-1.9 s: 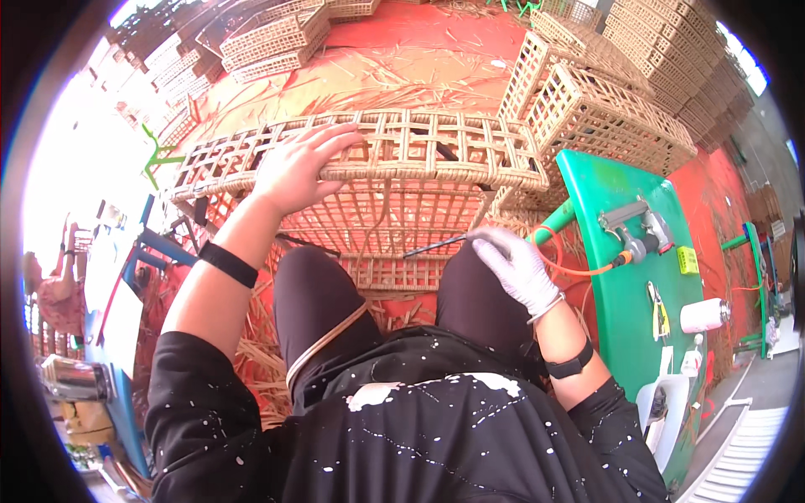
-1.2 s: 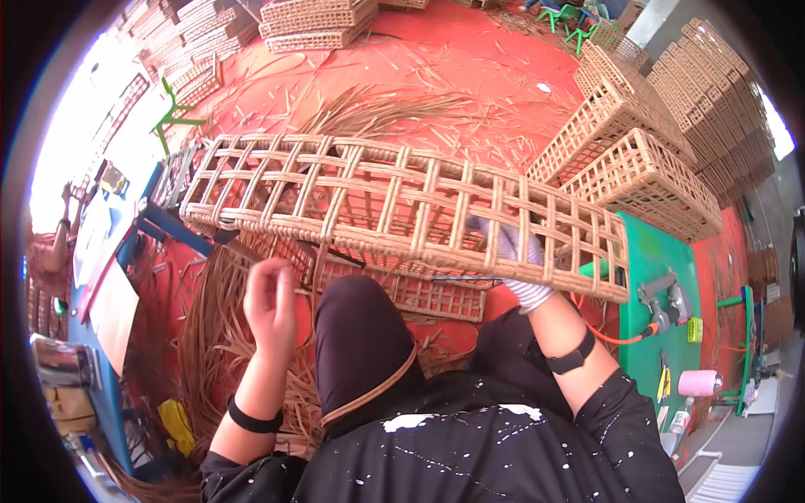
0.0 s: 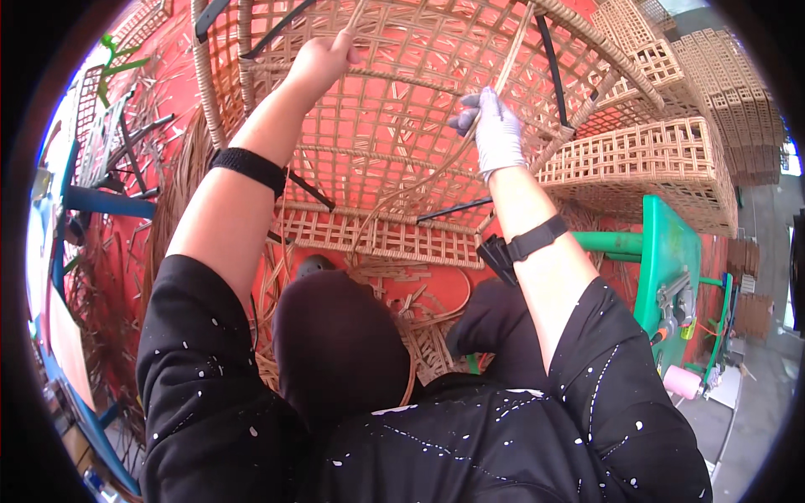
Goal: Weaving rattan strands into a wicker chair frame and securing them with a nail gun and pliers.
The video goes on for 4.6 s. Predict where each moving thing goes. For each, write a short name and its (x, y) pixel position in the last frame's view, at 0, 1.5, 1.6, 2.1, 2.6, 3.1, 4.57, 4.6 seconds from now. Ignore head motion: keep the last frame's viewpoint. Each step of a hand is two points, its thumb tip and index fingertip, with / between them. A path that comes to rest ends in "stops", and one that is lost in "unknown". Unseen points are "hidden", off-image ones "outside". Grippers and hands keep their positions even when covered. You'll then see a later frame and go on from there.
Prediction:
woven wicker frame: (402, 119) (378, 175) (377, 176) (367, 169) (417, 313) (425, 271) (449, 341) (445, 346)
long pair of rattan strands: (468, 141) (413, 279) (411, 280) (381, 271) (399, 404) (435, 363) (450, 346) (449, 349)
long pair of rattan strands: (356, 19) (329, 200) (329, 202) (273, 189) (183, 161) hidden (189, 82) (188, 85)
left hand: (356, 29)/(348, 61) (310, 252)/(321, 266) (311, 253)/(322, 267) (256, 227)/(258, 245) (185, 86)/(194, 122) (325, 0)/(293, 27) (157, 142)/(176, 150) (157, 156)/(175, 162)
right hand: (492, 88)/(464, 101) (407, 257)/(414, 260) (408, 257)/(414, 261) (393, 235)/(396, 242) (528, 258)/(520, 296) (535, 200)/(526, 241) (545, 370)/(558, 323) (544, 372)/(559, 328)

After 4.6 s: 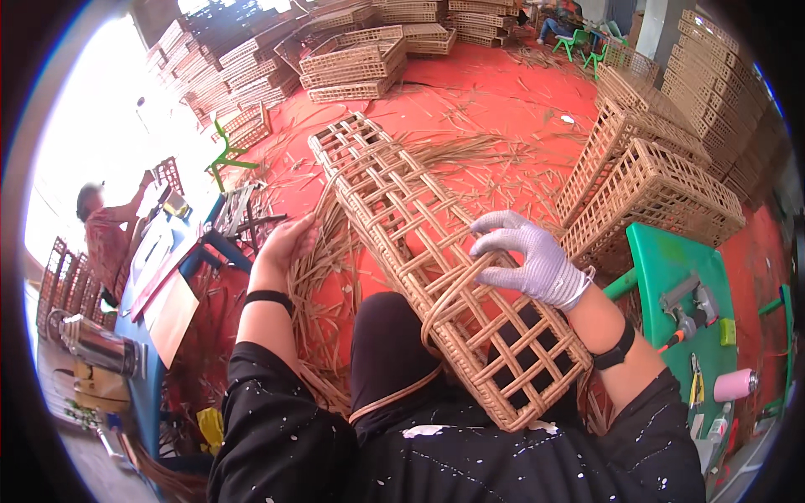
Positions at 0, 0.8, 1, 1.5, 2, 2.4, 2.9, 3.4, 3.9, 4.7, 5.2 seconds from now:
woven wicker frame: (428, 258) (433, 259) (437, 259) (451, 286) stops
long pair of rattan strands: (447, 296) (451, 300) (459, 290) (426, 240) (432, 185) (401, 250) (365, 241) (397, 264) (390, 231) (455, 208) (461, 211)
left hand: (309, 216)/(318, 224) (422, 337)/(431, 301) (438, 316)/(438, 285) (300, 296)/(309, 322) (294, 250)/(302, 282) (313, 282)/(329, 303) (290, 287)/(307, 302) (286, 321)/(296, 345) (307, 295)/(319, 329) (324, 287)/(337, 313) (311, 280)/(327, 295)
right hand: (481, 280)/(480, 255) (479, 277)/(488, 270) (486, 278)/(498, 273) (548, 200)/(545, 200) (619, 105)/(617, 134) (458, 181)/(456, 188) (609, 73)/(615, 106) (614, 120)/(613, 120) (460, 181)/(467, 192) (553, 169)/(547, 188) (577, 215)/(580, 199)

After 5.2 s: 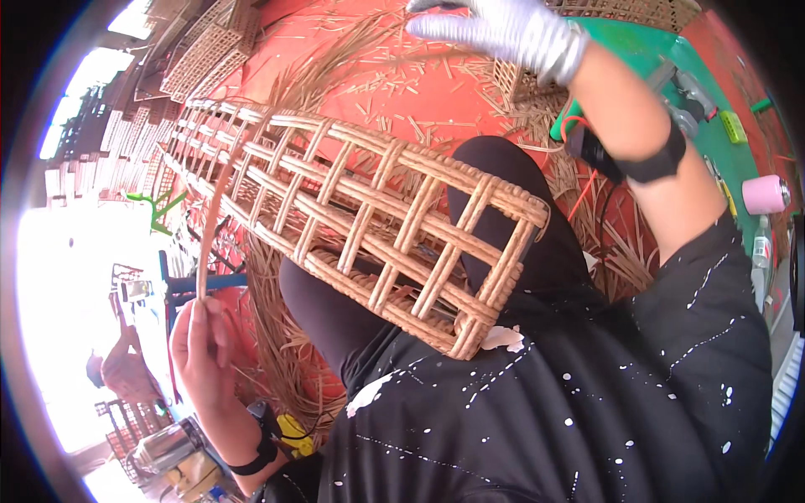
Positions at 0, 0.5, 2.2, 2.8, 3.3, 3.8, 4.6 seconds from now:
woven wicker frame: (352, 214) (352, 214) (352, 214) (328, 232) (325, 230) (330, 206) (325, 187)
long pair of rattan strands: (245, 138) (201, 304) (324, 188) (246, 259) (247, 258) (273, 247) (289, 230)
left hand: (193, 305)/(216, 306) (197, 292)/(224, 280) (246, 294)/(296, 273) (240, 272)/(236, 258) (250, 267)/(238, 244) (265, 256)/(252, 227) (280, 253)/(262, 221)
right hand: (420, 26)/(426, 8) (294, 178)/(309, 195) (454, 78)/(400, 101) (379, 120)/(373, 135) (315, 165)/(307, 181) (332, 179)/(326, 189) (369, 194)/(362, 196)

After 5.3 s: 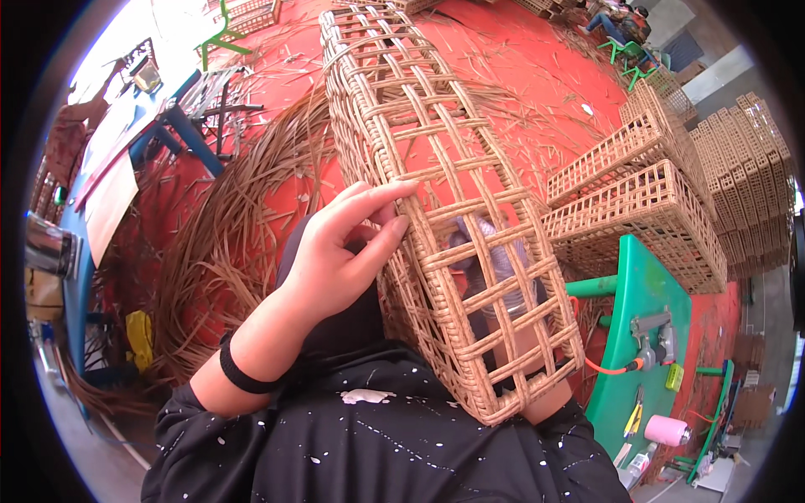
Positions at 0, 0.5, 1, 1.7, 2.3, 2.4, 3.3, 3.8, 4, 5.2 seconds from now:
woven wicker frame: (434, 201) (436, 204) (434, 204) (429, 204) (429, 204) (429, 204) (409, 200) (404, 198) (400, 196) (394, 200)
long pair of rattan strands: (402, 211) (407, 217) (403, 228) (401, 226) (365, 261) (361, 253) (442, 233) (440, 236) (435, 236) (447, 236)
left hand: (397, 227)/(413, 188) (408, 233)/(420, 185) (411, 247)/(420, 184) (371, 218)/(368, 245) (328, 286)/(324, 304) (316, 278)/(314, 296) (409, 249)/(435, 254) (409, 252)/(429, 250) (409, 253)/(426, 250) (450, 256)/(442, 276)
right hand: (479, 255)/(466, 248) (481, 256)/(468, 249) (479, 260)/(466, 252) (482, 272)/(471, 265) (567, 219)/(523, 182) (418, 231)/(385, 204) (443, 226)/(466, 215) (444, 228)/(463, 218) (430, 231)/(450, 218) (440, 240)/(460, 226)

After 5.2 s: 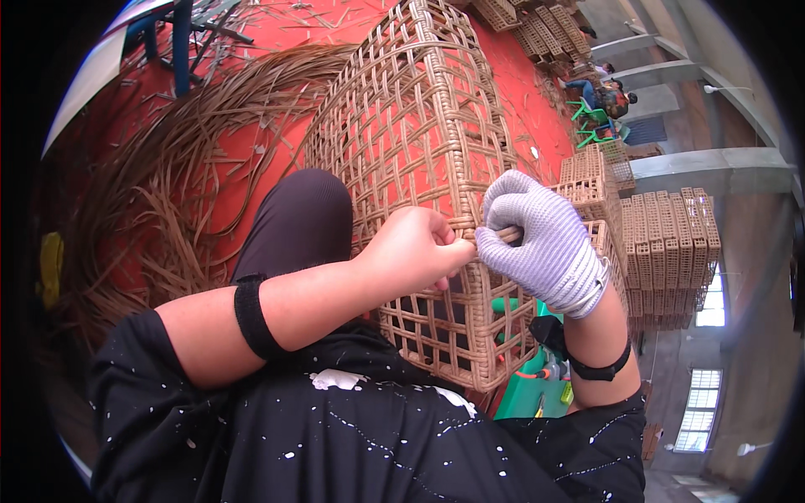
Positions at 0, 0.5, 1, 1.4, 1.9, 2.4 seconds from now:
woven wicker frame: (425, 189) (420, 184) (434, 192) (434, 192) (458, 192) (486, 238)
long pair of rattan strands: (475, 235) (453, 241) (473, 244) (471, 233) (452, 227) (451, 221)
left hand: (469, 251)/(448, 265) (451, 255)/(441, 261) (429, 254)/(424, 255) (438, 255)/(435, 234) (441, 252)/(440, 230) (435, 220)/(441, 225)
right hand: (483, 238)/(495, 232) (456, 242)/(475, 240) (500, 266)/(510, 236) (514, 250)/(519, 229) (484, 240)/(491, 230) (617, 283)/(605, 279)

